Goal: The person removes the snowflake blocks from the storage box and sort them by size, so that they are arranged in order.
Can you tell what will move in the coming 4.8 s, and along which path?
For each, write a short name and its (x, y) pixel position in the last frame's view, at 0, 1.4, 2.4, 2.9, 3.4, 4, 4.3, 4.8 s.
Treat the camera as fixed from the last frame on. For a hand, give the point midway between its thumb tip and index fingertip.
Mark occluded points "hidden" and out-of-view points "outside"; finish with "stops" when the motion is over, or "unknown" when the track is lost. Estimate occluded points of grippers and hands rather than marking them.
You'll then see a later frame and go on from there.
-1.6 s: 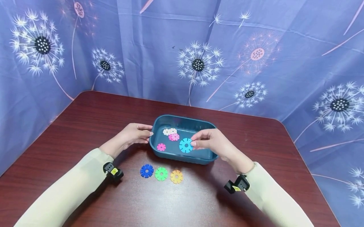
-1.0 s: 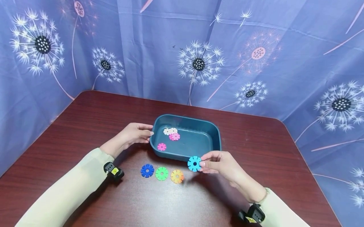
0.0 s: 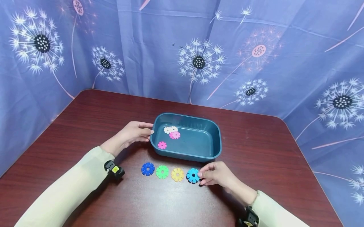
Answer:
bright pink snowflake block: (162, 145) (162, 145) (162, 145) (162, 145) (162, 145) (163, 143) (169, 130) (186, 132)
right hand: (199, 176) (198, 177) (177, 130) (165, 138) (162, 145) (164, 140) (172, 127) (190, 129)

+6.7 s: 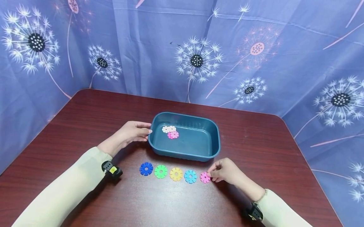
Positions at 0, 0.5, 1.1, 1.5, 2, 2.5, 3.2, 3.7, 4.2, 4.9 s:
light pink snowflake block: (175, 134) (175, 134) (175, 134) (175, 134) (175, 134) (175, 134) (175, 135) (174, 134) (178, 127) (206, 139)
right hand: (209, 176) (209, 176) (209, 176) (210, 173) (201, 136) (182, 122) (178, 133) (179, 134) (182, 126) (212, 141)

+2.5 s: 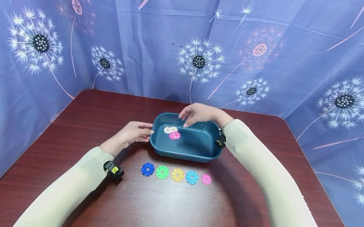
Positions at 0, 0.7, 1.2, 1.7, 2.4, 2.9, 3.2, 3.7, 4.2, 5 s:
light pink snowflake block: (176, 135) (177, 135) (176, 135) (180, 128) (208, 140) (219, 169) (221, 175) (221, 180) stops
right hand: (184, 122) (179, 134) (180, 135) (183, 126) (214, 142) (224, 169) (227, 175) (227, 180) stops

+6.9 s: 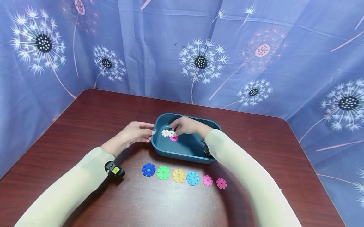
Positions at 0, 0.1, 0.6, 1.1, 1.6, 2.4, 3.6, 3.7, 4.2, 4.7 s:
white snowflake block: (171, 133) (171, 134) (174, 134) (178, 128) (194, 130) (228, 163) (237, 183) stops
right hand: (173, 131) (173, 133) (176, 134) (181, 126) (199, 128) (232, 162) (241, 182) (241, 181) (240, 179) (219, 131)

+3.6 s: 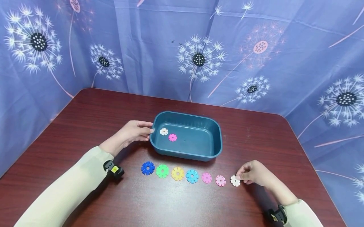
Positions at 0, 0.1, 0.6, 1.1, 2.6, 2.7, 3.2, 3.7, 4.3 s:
white snowflake block: (164, 132) (164, 132) (164, 132) (164, 132) (163, 133) (164, 133) (167, 132) (192, 123) (223, 153)
right hand: (240, 179) (240, 179) (239, 176) (217, 129) (164, 132) (164, 133) (169, 129) (195, 120) (227, 152)

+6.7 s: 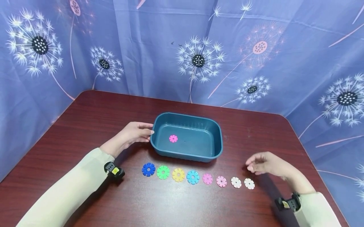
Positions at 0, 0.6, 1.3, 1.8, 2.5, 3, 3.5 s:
small hot pink snowflake block: (173, 139) (173, 139) (173, 139) (173, 139) (174, 138) (192, 132) (233, 155)
right hand: (248, 167) (207, 127) (183, 127) (176, 136) (177, 135) (196, 129) (238, 154)

